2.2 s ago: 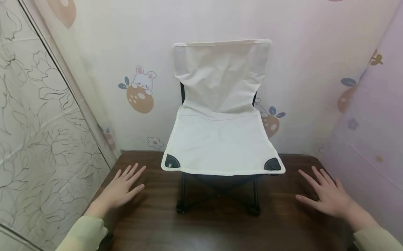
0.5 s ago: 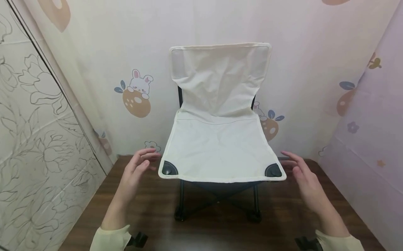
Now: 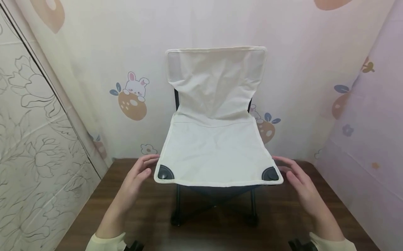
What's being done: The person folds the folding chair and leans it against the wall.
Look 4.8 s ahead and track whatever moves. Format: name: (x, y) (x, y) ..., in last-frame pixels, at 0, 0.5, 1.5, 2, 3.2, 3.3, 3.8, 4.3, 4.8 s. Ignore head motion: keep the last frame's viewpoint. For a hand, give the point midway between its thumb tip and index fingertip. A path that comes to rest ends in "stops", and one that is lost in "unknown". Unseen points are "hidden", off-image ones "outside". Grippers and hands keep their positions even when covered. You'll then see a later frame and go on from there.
left hand: (160, 163) (164, 171) (166, 178) (166, 179) (168, 176) (168, 176) stops
right hand: (289, 164) (284, 174) (282, 182) (281, 182) (281, 181) (281, 181) (279, 180) stops

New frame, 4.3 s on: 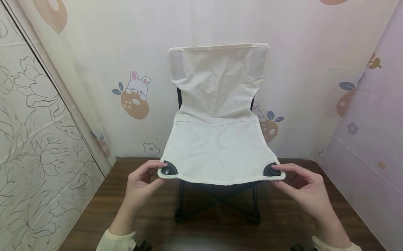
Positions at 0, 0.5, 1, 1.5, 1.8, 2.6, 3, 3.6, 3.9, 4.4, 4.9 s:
left hand: (171, 173) (171, 172) (171, 171) (173, 170) (174, 168) (174, 167) (175, 166) (176, 164) (177, 163) (178, 160) (179, 160)
right hand: (282, 178) (281, 176) (280, 175) (281, 172) (279, 172) (277, 170) (277, 169) (275, 167) (275, 166) (274, 164) (274, 163)

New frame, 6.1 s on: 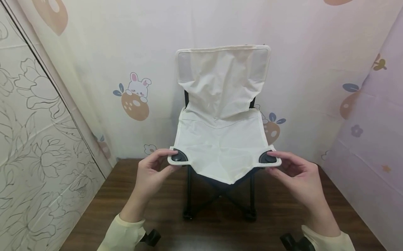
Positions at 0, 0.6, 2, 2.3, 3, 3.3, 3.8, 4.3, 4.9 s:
left hand: (183, 161) (184, 160) (184, 159) (185, 159) (185, 158) (186, 157) (187, 156) stops
right hand: (277, 163) (276, 163) (275, 162) (274, 161) (273, 160) (273, 159) (272, 158) stops

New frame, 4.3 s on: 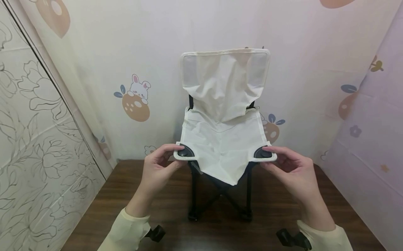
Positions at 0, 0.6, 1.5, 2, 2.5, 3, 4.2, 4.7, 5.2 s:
left hand: (189, 156) (190, 155) (191, 154) (192, 153) (193, 153) (195, 152) (199, 149) (199, 149) (201, 147)
right hand: (271, 158) (271, 157) (270, 156) (269, 156) (269, 155) (269, 154) (266, 152) (262, 151) (260, 150)

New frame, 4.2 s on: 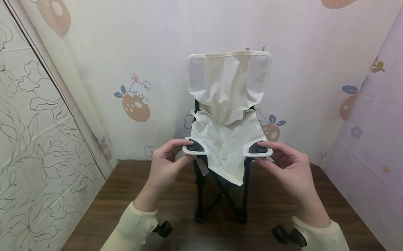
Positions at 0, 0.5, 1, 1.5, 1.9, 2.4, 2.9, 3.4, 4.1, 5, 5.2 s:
left hand: (199, 150) (199, 149) (201, 148) (203, 147) (204, 146) (206, 145) (208, 144) (210, 143) (213, 141) (217, 140) (217, 140)
right hand: (267, 153) (263, 152) (260, 151) (259, 149) (256, 149) (255, 147) (252, 147) (250, 145) (247, 144) (242, 142) (241, 142)

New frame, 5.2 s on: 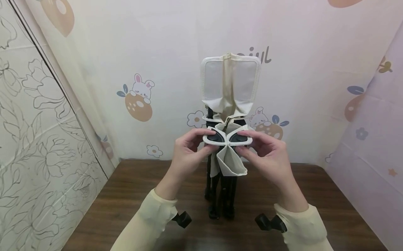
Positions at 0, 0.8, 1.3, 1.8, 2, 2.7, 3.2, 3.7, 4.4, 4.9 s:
left hand: (221, 141) (218, 140) (216, 139) (216, 137) (215, 136) (205, 139) (198, 163) (204, 178) (211, 197) (215, 208)
right hand: (245, 143) (243, 142) (242, 143) (241, 140) (240, 140) (256, 143) (245, 174) (240, 190) (235, 206) (236, 212)

